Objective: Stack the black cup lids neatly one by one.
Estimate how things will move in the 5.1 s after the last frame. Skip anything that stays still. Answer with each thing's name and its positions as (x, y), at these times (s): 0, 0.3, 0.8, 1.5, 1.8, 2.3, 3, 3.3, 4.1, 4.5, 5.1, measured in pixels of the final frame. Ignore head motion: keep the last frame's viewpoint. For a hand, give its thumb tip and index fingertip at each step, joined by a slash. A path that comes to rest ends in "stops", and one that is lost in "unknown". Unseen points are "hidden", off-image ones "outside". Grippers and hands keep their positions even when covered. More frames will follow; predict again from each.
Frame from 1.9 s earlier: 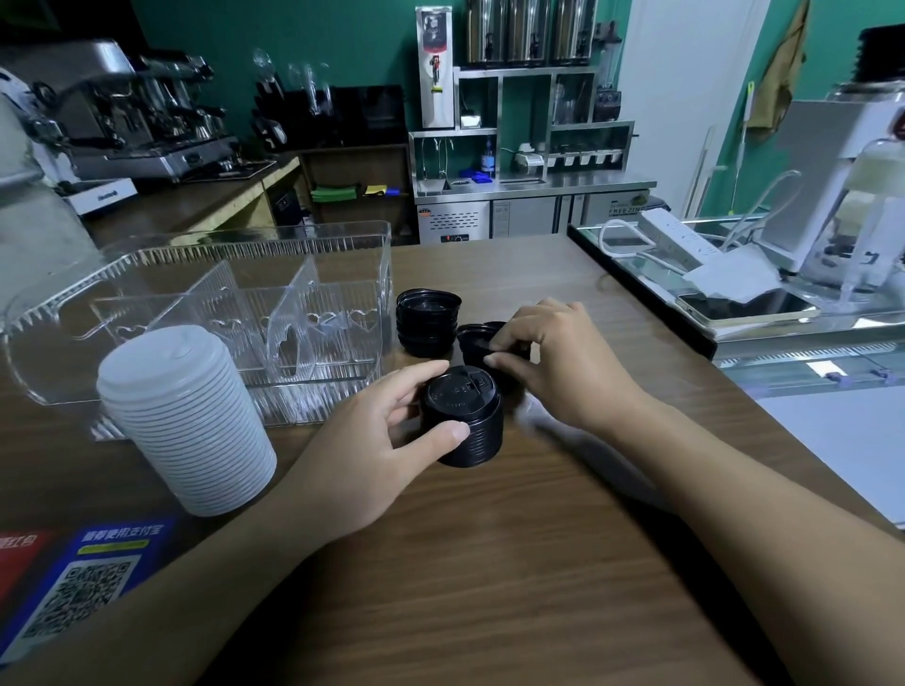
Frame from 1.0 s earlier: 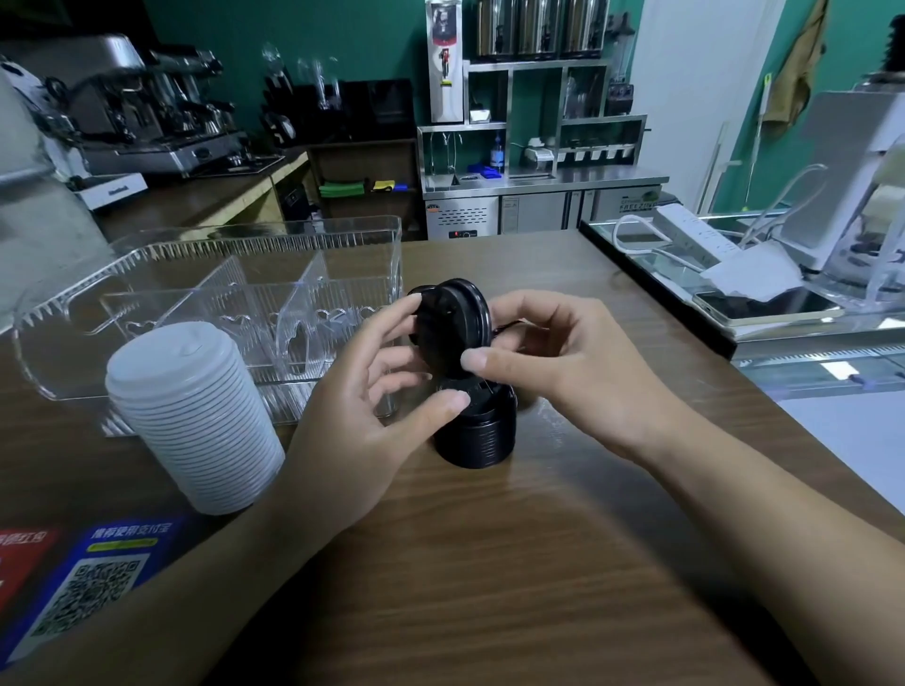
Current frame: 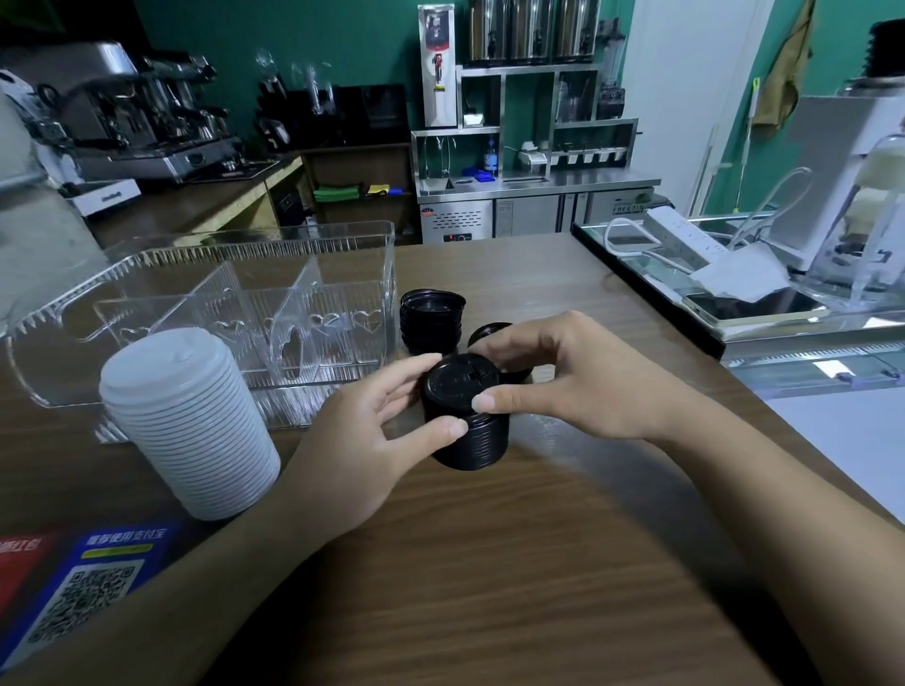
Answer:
black cup lid: (495, 338) (495, 338) (495, 338) (500, 348) (493, 347) (493, 346) (419, 335) (411, 330) (446, 361) (448, 371) (451, 392)
left hand: (455, 429)/(445, 357) (462, 433)/(446, 357) (472, 440)/(449, 361) (464, 431)/(452, 358) (465, 430)/(450, 357) (465, 428)/(449, 357) (422, 363)/(420, 327) (420, 376)/(396, 312) (436, 414)/(415, 317) (454, 421)/(432, 332) (460, 435)/(438, 360)
right hand: (490, 400)/(473, 364) (489, 405)/(476, 373) (493, 413)/(479, 378) (500, 386)/(495, 358) (498, 381)/(497, 376) (496, 353)/(508, 358) (456, 378)/(457, 375) (455, 382)/(457, 353) (469, 391)/(460, 314) (459, 397)/(462, 341) (461, 411)/(460, 359)

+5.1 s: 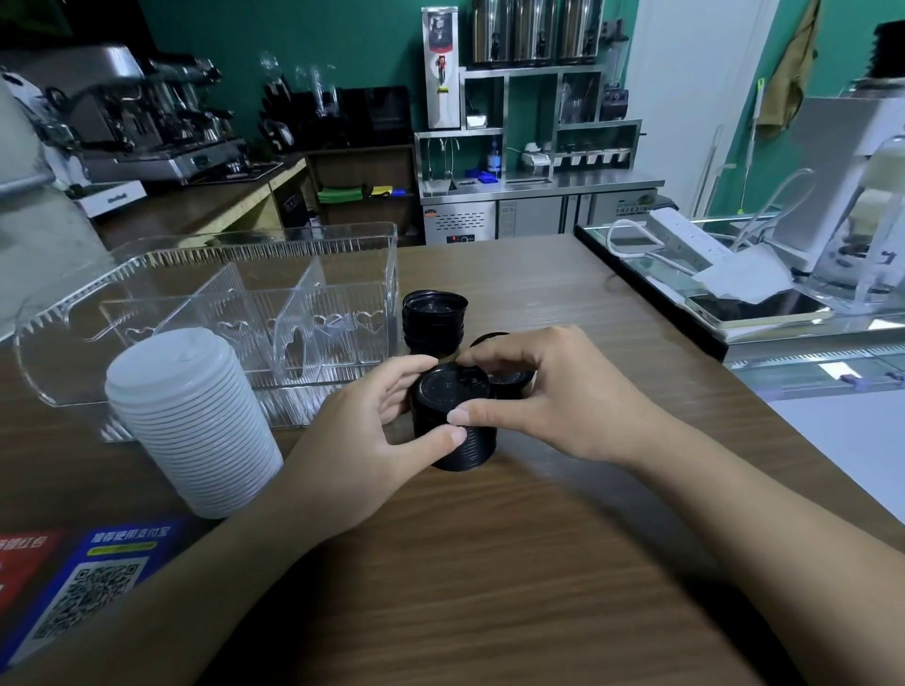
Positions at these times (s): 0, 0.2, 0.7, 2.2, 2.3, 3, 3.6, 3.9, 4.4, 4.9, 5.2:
black cup lid: (503, 359) (503, 359) (499, 356) (426, 337) (422, 336) (441, 357) (457, 368) (460, 378) (460, 394) stops
left hand: (462, 435)/(440, 361) (456, 442)/(439, 369) (461, 438)/(434, 347) (434, 374)/(437, 340) (425, 372)/(433, 340) (455, 413)/(424, 303) (447, 423)/(432, 333) (450, 423)/(442, 344) (454, 435)/(439, 360) (454, 442)/(441, 366) (457, 435)/(446, 362)
right hand: (462, 412)/(462, 360) (462, 416)/(461, 367) (502, 392)/(500, 371) (463, 362)/(465, 358) (461, 366)/(460, 363) (450, 402)/(455, 296) (477, 410)/(467, 311) (484, 408)/(472, 343) (489, 427)/(469, 366) (490, 412)/(473, 370) (508, 390)/(510, 374)

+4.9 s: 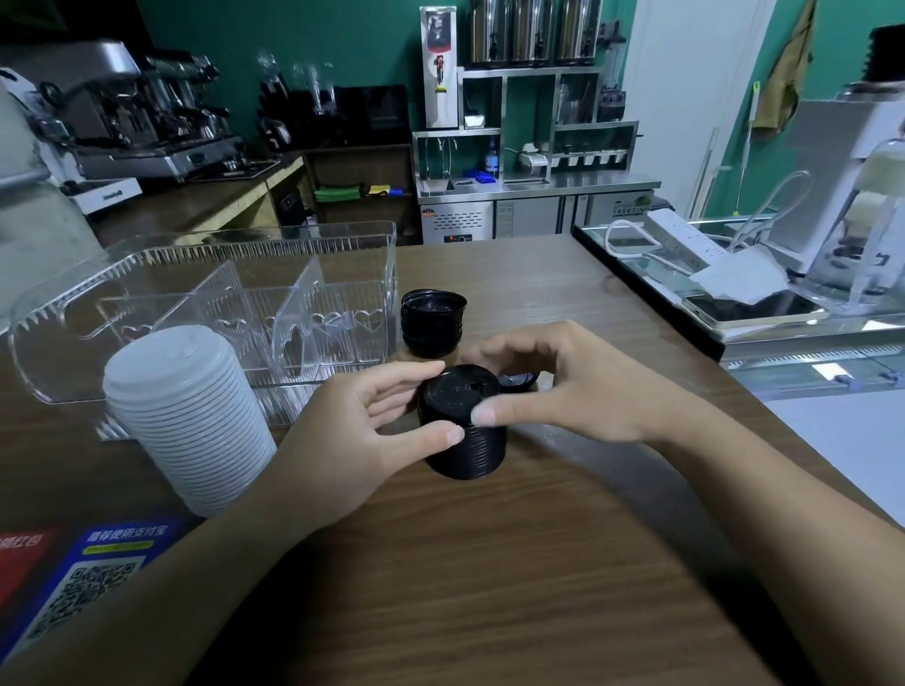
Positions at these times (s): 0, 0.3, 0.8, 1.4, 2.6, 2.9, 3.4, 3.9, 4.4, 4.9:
black cup lid: (512, 373) (504, 360) (503, 362) (502, 324) (427, 347) (441, 351) (452, 353) (462, 383) stops
left hand: (453, 441)/(440, 365) (456, 434)/(446, 361) (456, 434)/(448, 360) (456, 420)/(445, 351) (448, 412)/(414, 311) (442, 411)/(400, 293) (439, 397)/(424, 321) (445, 422)/(447, 354) (451, 435)/(448, 369) (452, 426)/(454, 370)
right hand: (489, 410)/(472, 369) (507, 389)/(508, 374) (506, 393)/(510, 392) (510, 335)/(520, 341) (448, 382)/(455, 286) (456, 395)/(460, 287) (485, 378)/(475, 317) (492, 397)/(477, 369) (492, 412)/(475, 375) (510, 360)/(517, 361)

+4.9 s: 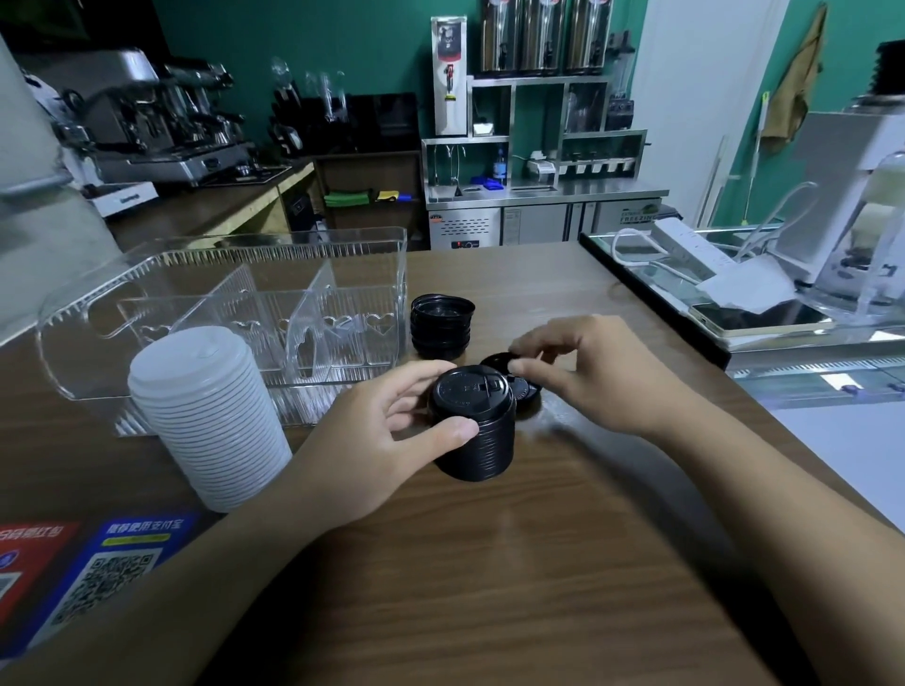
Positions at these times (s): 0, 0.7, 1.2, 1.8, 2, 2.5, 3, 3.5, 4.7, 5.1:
black cup lid: (511, 378) (507, 358) (499, 311) (475, 369) (452, 357) (451, 361) (468, 381) (470, 390) stops
black cup lid: (443, 307) (443, 307) (443, 307) (443, 307) (443, 307) (443, 307) (443, 307) (443, 307) (442, 311) (463, 329)
left hand: (460, 428)/(462, 374) (468, 424)/(457, 363) (451, 397)/(426, 307) (470, 427)/(453, 323) (466, 414)/(426, 318) (479, 425)/(410, 334) (494, 456)/(446, 345) (486, 454)/(446, 341) (479, 423)/(468, 355) (472, 427)/(465, 356)
right hand: (517, 365)/(524, 366) (514, 368)/(519, 370) (541, 289)/(532, 318) (503, 315)/(480, 346) (476, 352)/(487, 312) (437, 402)/(463, 319) (475, 406)/(468, 353) (486, 414)/(471, 359) (457, 330)/(459, 333) (484, 354)/(485, 358)

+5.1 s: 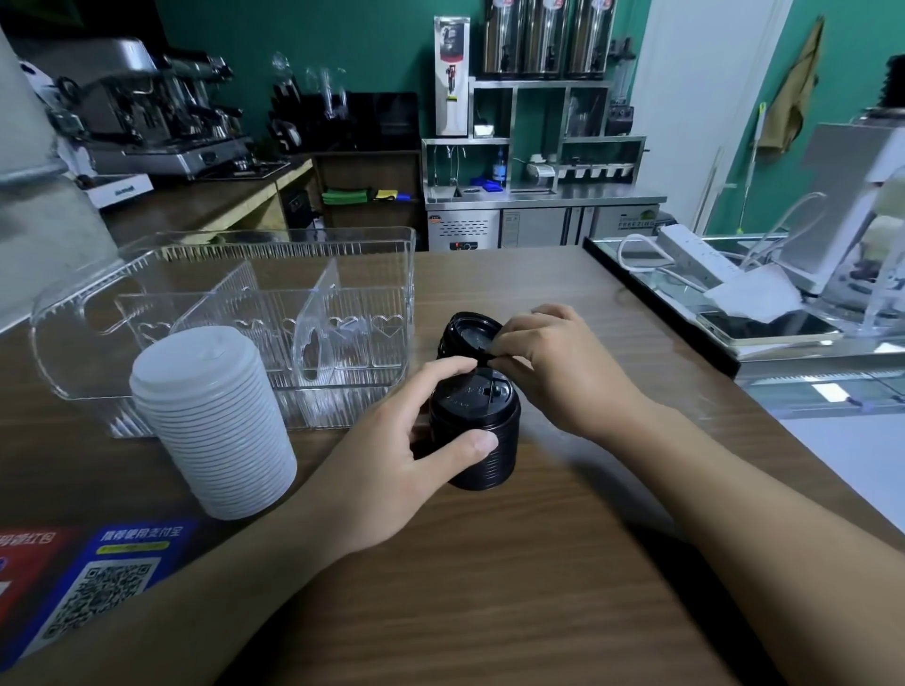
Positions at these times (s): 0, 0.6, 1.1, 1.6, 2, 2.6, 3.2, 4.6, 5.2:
black cup lid: (477, 334) (480, 326) (452, 340) (450, 353) (461, 368) (481, 393) (484, 399) stops
black cup lid: hidden hidden hidden hidden hidden (479, 339) (479, 339) (486, 316) (469, 345)
short stack of upturned black lids: (467, 348) (483, 356) stops
left hand: (487, 436)/(480, 361) (496, 438)/(477, 357) (470, 414)/(422, 280) (467, 411)/(427, 313) (476, 421)/(439, 321) (499, 468)/(462, 346) (499, 438)/(482, 373) (493, 434)/(482, 371) (471, 413)/(430, 302)
right hand: (494, 359)/(496, 363) (498, 345)/(497, 345) (503, 338)/(489, 351) (496, 362)/(483, 297) (494, 398)/(477, 310) (509, 406)/(489, 357) (516, 425)/(491, 370) (497, 339)/(502, 336) (513, 337)/(505, 347)

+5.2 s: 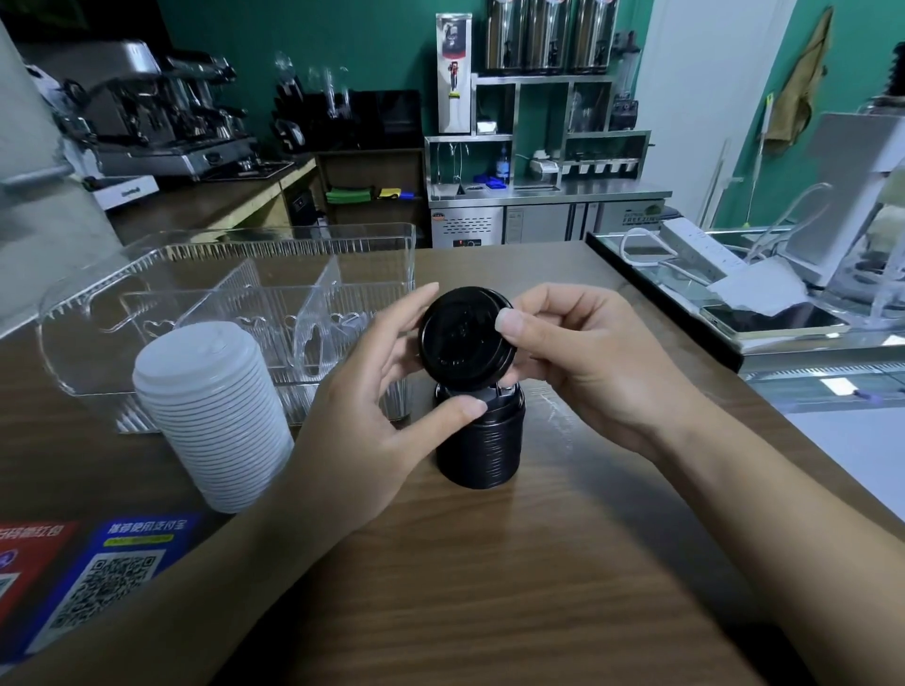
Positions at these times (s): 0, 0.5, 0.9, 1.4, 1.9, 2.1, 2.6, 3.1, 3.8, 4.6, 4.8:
black cup lid: (467, 338) (466, 347) (478, 368) (480, 385) (479, 388) (481, 389) (481, 389) (481, 389) (481, 389) (481, 389) hidden
black cup lid: (479, 335) (479, 335) (479, 335) (479, 335) (479, 335) (479, 335) (478, 337) (477, 339) (488, 298) (476, 345) (485, 359)
left hand: (470, 406)/(429, 296) (457, 404)/(445, 318) (465, 417)/(457, 335) (466, 427)/(459, 349) (484, 430)/(462, 358) (476, 427)/(463, 365) (474, 424)/(461, 371) (477, 422)/(464, 367) (471, 401)/(411, 276) (464, 392)/(440, 309) (468, 408)/(461, 329)
right hand: (510, 329)/(503, 340) (502, 371)/(487, 305) (510, 388)/(496, 335) (518, 403)/(503, 356) (513, 393)/(499, 361) (508, 350)/(504, 338) (504, 373)/(486, 376) (486, 361)/(487, 364) (534, 296)/(525, 311) (503, 369)/(493, 299) (506, 381)/(499, 319)

